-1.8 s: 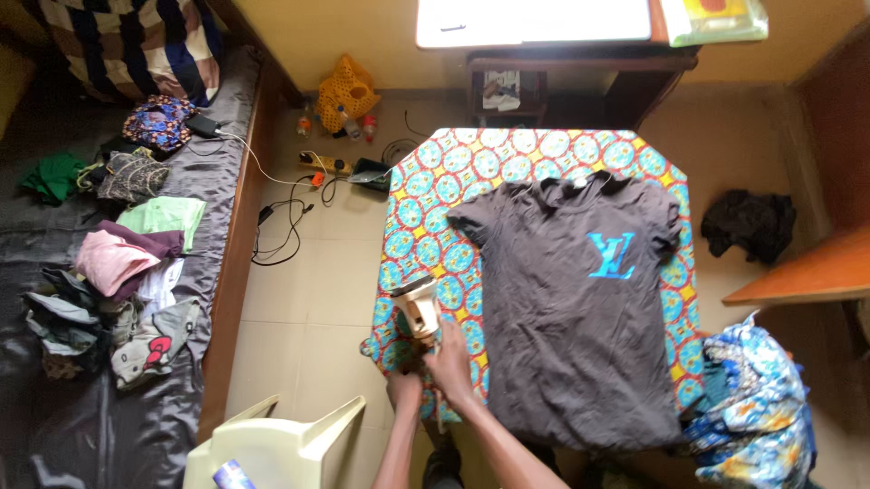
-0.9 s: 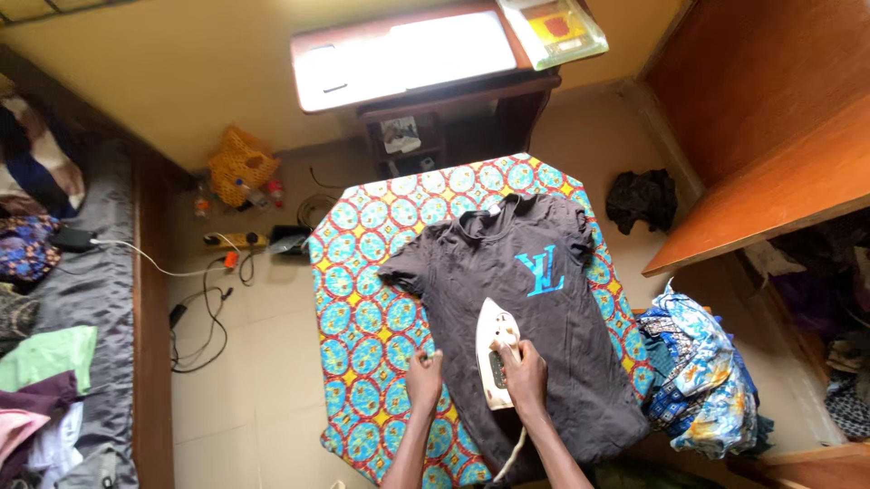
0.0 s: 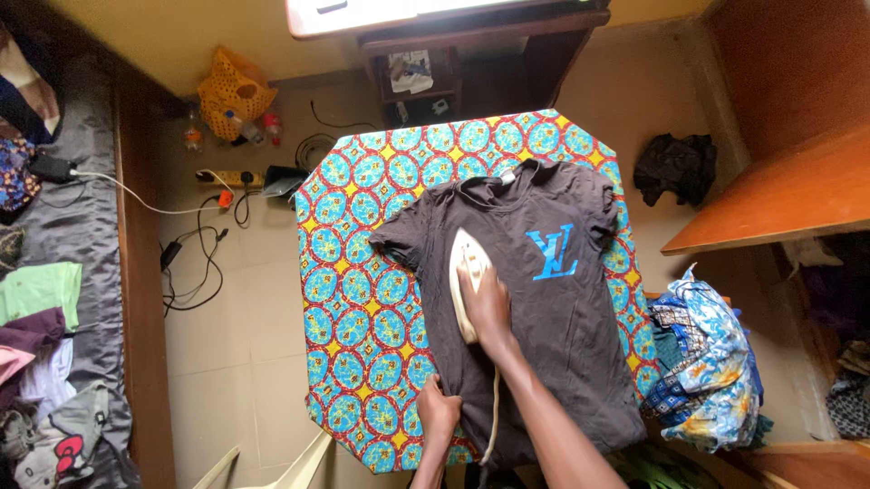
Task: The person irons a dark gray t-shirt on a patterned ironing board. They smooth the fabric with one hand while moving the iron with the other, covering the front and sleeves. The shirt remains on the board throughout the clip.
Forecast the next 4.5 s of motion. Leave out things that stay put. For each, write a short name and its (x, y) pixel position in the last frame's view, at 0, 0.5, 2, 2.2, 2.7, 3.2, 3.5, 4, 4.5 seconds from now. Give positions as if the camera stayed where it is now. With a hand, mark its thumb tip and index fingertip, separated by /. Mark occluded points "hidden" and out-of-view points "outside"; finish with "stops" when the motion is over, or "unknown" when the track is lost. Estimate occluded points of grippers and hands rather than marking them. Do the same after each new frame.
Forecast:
white electric iron: (470, 283) (489, 401) (450, 212) (446, 258) (450, 242) (491, 270) (478, 357) (470, 321) (507, 407)
left hand: (452, 397)/(437, 375) (436, 409)/(436, 400) (395, 235)/(388, 230) (390, 229)/(376, 221) (379, 230)/(376, 235) (430, 288)/(416, 299) (427, 296)/(419, 305) (466, 397)/(442, 400) (468, 444)/(456, 433)
right hand: (461, 270)/(481, 274) (481, 395)/(497, 397) (441, 196)/(464, 207) (437, 247)/(458, 255) (441, 229)/(465, 239) (485, 260)/(503, 273) (467, 359)/(490, 364) (458, 310)/(482, 318) (502, 390)/(517, 402)

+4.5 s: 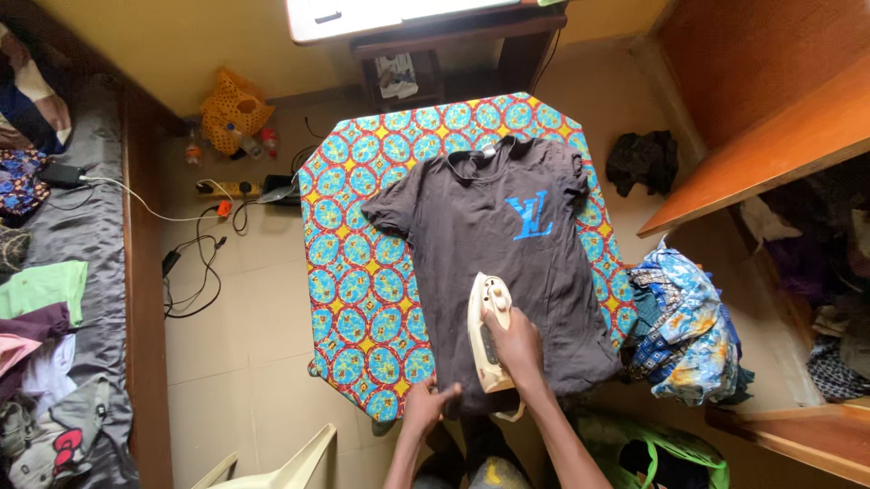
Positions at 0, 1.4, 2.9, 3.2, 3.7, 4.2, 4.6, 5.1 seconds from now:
white electric iron: (491, 330) (463, 231) (447, 231) (446, 229) (439, 227) (450, 236) (501, 269) (487, 262)
left hand: (460, 388)/(448, 383) (398, 237)/(398, 243) (404, 228)/(402, 238) (400, 229)/(398, 237) (403, 235)/(394, 234) (398, 233)/(387, 232) (461, 229)/(450, 202) (454, 227)/(450, 200)
right hand: (485, 312)/(500, 327) (450, 207)/(473, 188) (440, 215)/(462, 202) (440, 211)/(461, 218) (432, 207)/(454, 213) (445, 218)/(463, 227) (506, 249)/(516, 257) (481, 249)/(500, 249)

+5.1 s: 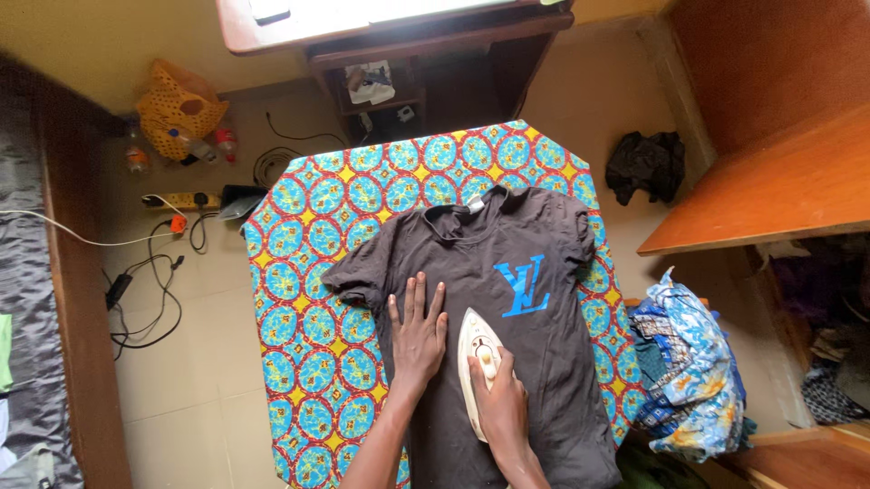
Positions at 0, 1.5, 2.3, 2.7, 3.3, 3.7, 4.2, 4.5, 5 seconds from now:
white electric iron: (483, 369) (413, 247) (407, 265) (401, 258) (384, 268) (432, 266) (435, 279) (432, 275) (419, 271)
dark gray t-shirt with blue logo: (492, 337) (492, 337) (492, 337) (492, 337) (492, 337) (492, 337) (492, 337) (486, 321) (496, 340)
left hand: (444, 314)/(440, 282) (353, 261)/(356, 270) (366, 264)/(355, 273) (349, 266)/(334, 252) (354, 291)/(339, 300) (357, 262)/(336, 244) (418, 208)/(401, 207) (398, 221)/(392, 212) (353, 274)/(345, 280)
right hand: (476, 357)/(498, 348) (401, 216)/(427, 227) (394, 241)/(421, 247) (386, 231)/(410, 238) (365, 250)/(393, 251) (423, 244)/(449, 255) (427, 261)/(449, 266) (424, 253)/(450, 257) (405, 250)/(436, 252)

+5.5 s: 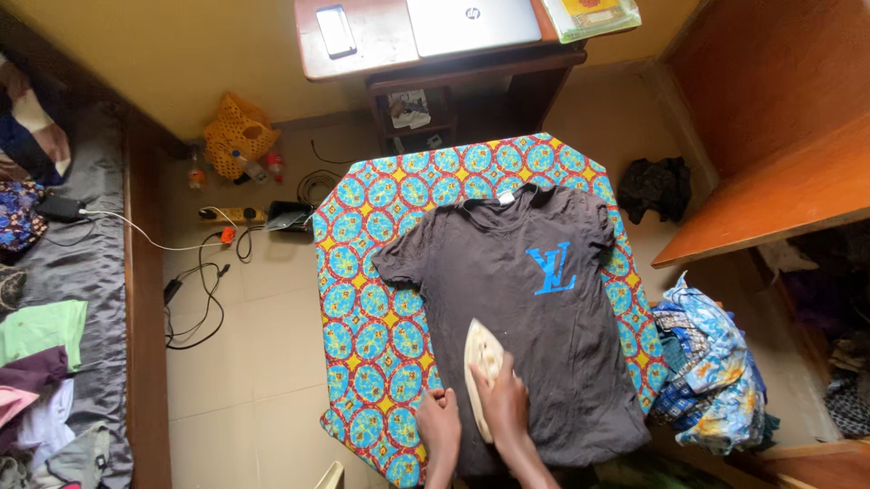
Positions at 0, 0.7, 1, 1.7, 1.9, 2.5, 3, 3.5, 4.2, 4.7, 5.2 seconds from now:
white electric iron: (485, 376) (526, 432) (516, 453) (460, 377) (457, 334) (465, 332) stops
dark gray t-shirt with blue logo: (522, 323) (522, 323) (522, 323) (522, 323) (522, 323) (490, 318) (495, 324) (508, 316) (513, 317) (494, 335) (504, 325)
left hand: (447, 392)/(440, 398) (467, 420)/(461, 418) (459, 437)/(449, 434) (425, 456)/(416, 450) (420, 425)/(416, 421) (590, 315)/(582, 316) (600, 298)/(589, 298) (603, 254)/(591, 239) (634, 249)/(620, 223) (622, 428)/(602, 397) (558, 457)/(542, 471)
right hand: (470, 365)/(499, 361) (512, 420)/(537, 419) (499, 447)/(525, 433) (442, 363)/(470, 358) (439, 320)/(469, 317) (577, 287)/(591, 286) (605, 269)/(597, 272) (635, 231)/(628, 232) (634, 219)/(634, 219) (587, 373)/(600, 368) (622, 419)/(628, 421)

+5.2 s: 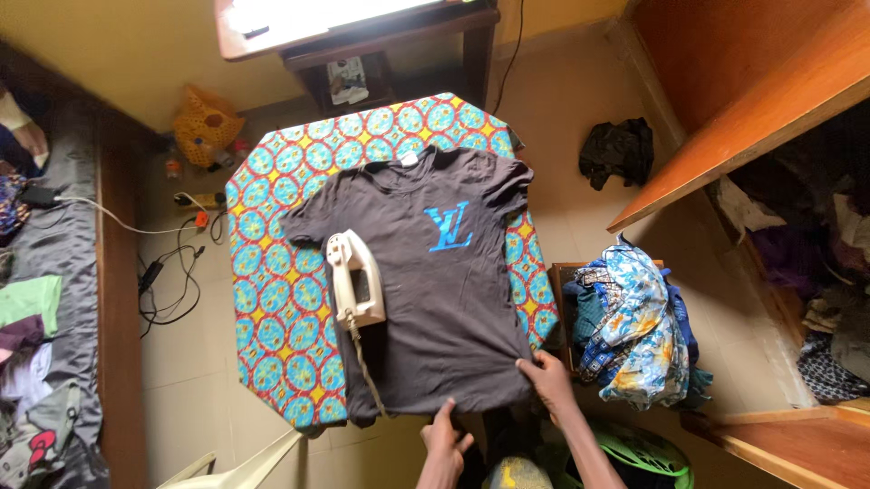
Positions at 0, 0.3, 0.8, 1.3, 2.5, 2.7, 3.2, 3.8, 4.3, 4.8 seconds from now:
white electric iron: (355, 280) (355, 280) (355, 280) (351, 278) (338, 280) (348, 223) (334, 190) (313, 182) (331, 179) (376, 212)
left hand: (451, 400)/(441, 414) (441, 406)/(440, 410) (424, 405)/(419, 421) (352, 364)/(333, 368) (346, 388)/(340, 387) (343, 375)/(338, 377) (301, 216)/(308, 229) (273, 203)/(275, 209) (270, 204)/(276, 214) (268, 203)/(260, 209)
right hand: (516, 364)/(529, 368) (509, 394)/(519, 388) (494, 356)/(501, 341) (341, 273)/(367, 267) (326, 270)/(354, 267) (334, 215)/(360, 215) (320, 177)/(347, 178) (298, 168)/(326, 170) (318, 166)/(346, 168) (365, 200)/(392, 202)

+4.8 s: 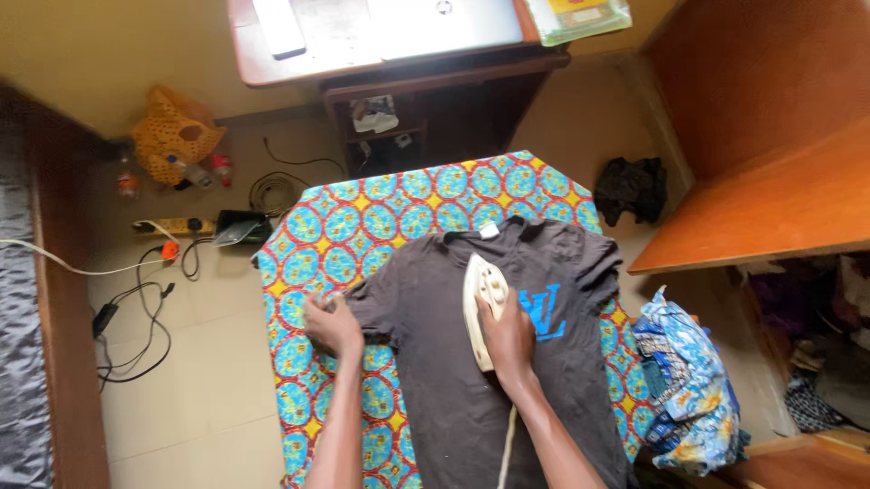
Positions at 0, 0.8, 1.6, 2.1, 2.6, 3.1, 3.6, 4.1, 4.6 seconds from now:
white electric iron: (487, 308) (561, 296) (566, 406) (526, 449) outside (466, 456) (451, 421) (479, 422) (473, 333)
left hand: (341, 289)/(326, 292) (477, 303)/(462, 271) (474, 305)/(462, 276) (429, 416)/(407, 420) (449, 482)/(431, 476) outside outside/(402, 482) (408, 455)/(401, 443) (397, 322)/(390, 320)
right hand: (480, 298)/(504, 298) (559, 283)/(579, 280) (561, 406)/(584, 395) (521, 457)/(543, 432) outside/(515, 468) (459, 455)/(484, 429) (438, 416)/(464, 405) (472, 419)/(496, 412) (462, 316)/(486, 316)

